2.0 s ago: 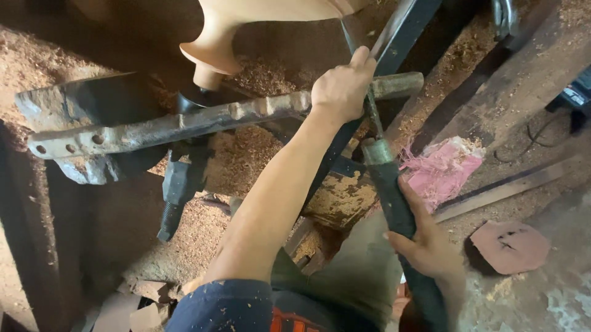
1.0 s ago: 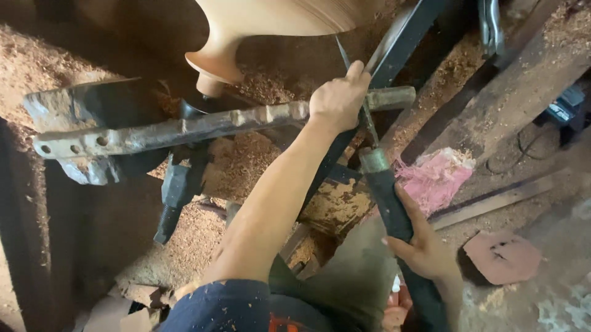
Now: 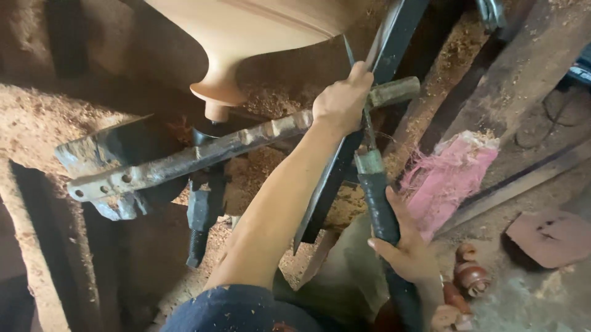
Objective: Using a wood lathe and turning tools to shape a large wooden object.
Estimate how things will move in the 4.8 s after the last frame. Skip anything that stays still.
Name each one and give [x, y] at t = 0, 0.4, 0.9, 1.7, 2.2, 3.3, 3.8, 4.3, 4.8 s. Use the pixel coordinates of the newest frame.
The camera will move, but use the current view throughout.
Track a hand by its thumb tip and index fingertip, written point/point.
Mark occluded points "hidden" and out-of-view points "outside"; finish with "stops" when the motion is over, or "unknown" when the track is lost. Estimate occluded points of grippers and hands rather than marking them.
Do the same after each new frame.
turning chisel with black handle and pale ferrule: [379, 205] [382, 205] [398, 196] [395, 197] [380, 201] [417, 188] [511, 178] outside outside
left hand: [354, 108]/[366, 85] [352, 107]/[365, 87] [357, 105]/[365, 81] [355, 108]/[364, 80] [352, 108]/[364, 83] [365, 101]/[373, 72] [343, 87]/[323, 66] [213, 55]/[141, 9] [228, 103]/[204, 89]
right hand: [374, 244]/[391, 191] [379, 243]/[394, 190] [401, 237]/[409, 184] [396, 239]/[405, 184] [378, 242]/[392, 189] [426, 229]/[429, 174] unknown

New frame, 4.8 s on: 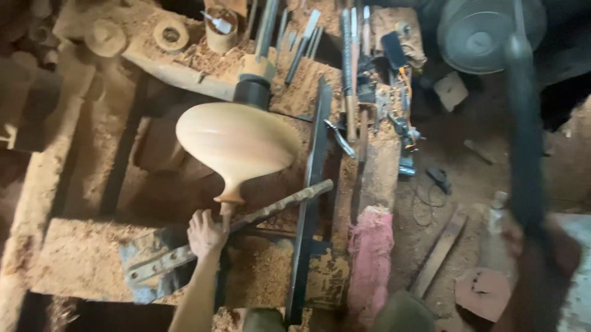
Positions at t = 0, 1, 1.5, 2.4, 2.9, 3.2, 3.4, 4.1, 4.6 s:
turning chisel with black handle and pale ferrule: [525, 120] [388, 56] [400, 123] [400, 123] [400, 123] [400, 123] [400, 123] hidden hidden
turning chisel with long black-wrapped handle: [348, 65] [348, 65] [341, 55] [367, 183] [392, 302] [349, 258] [342, 242] [331, 203] [324, 203]
left hand: [227, 212]/[207, 208] [239, 183]/[236, 187] [342, 217]/[346, 218] [298, 214]/[275, 206] [289, 214]/[266, 206] [287, 207]/[266, 196] [289, 214]/[292, 181] [292, 190]/[288, 175] [291, 191]/[287, 175]
right hand: [495, 230]/[490, 222] [392, 91]/[400, 67] [345, 74]/[361, 54] [523, 262]/[515, 241] [371, 288]/[368, 264] [345, 264]/[336, 227] [339, 251]/[332, 224] [353, 237]/[330, 200] [353, 239]/[331, 203]

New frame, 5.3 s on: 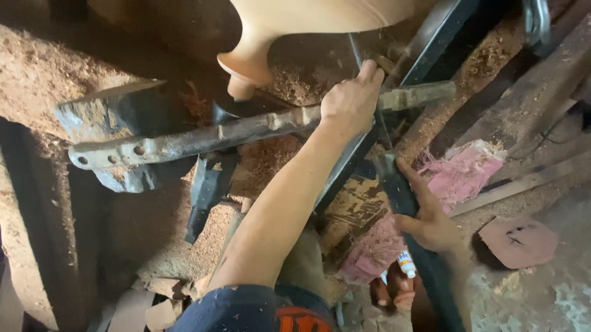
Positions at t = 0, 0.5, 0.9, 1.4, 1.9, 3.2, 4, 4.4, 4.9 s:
turning chisel with long black-wrapped handle: [403, 198] [391, 203] [377, 204] [396, 200] [420, 185] [424, 177] [402, 190] [389, 192] [378, 192]
left hand: [363, 111]/[374, 81] [360, 117]/[373, 83] [358, 117]/[374, 86] [369, 109]/[379, 85] [374, 105]/[381, 78] [378, 95]/[386, 60] [374, 106]/[392, 71] [366, 108]/[388, 77] [362, 110]/[386, 79]
right hand: [392, 222]/[399, 163] [379, 223]/[389, 168] [368, 223]/[381, 170] [386, 223]/[395, 168] [415, 211]/[417, 154] [419, 202]/[422, 145] [393, 215]/[402, 163] [377, 212]/[392, 161] [364, 212]/[383, 161]

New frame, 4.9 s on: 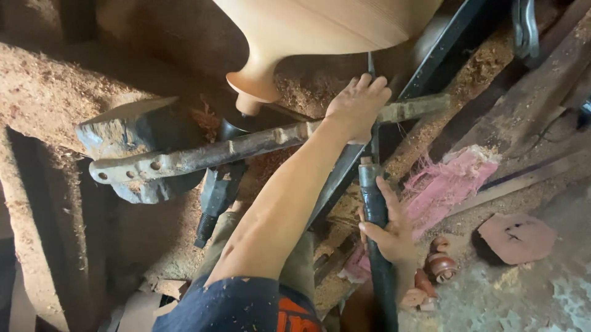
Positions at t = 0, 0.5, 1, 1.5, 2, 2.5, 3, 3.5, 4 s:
turning chisel with long black-wrapped handle: [375, 208] [393, 205] [414, 194] [426, 184] [426, 184] [415, 188] [403, 190] [389, 196] [378, 197]
left hand: [357, 131]/[378, 102] [366, 122]/[382, 95] [372, 114]/[384, 87] [379, 116]/[384, 86] [377, 114]/[379, 85] [374, 110]/[382, 83] [368, 114]/[382, 87] [365, 115]/[382, 88] [357, 115]/[379, 85]
right hand: [363, 228]/[379, 179] [383, 226]/[392, 178] [409, 214]/[411, 164] [421, 207]/[420, 157] [421, 206]/[419, 155] [410, 209]/[412, 160] [397, 211]/[402, 163] [379, 218]/[388, 170] [366, 217]/[389, 168]

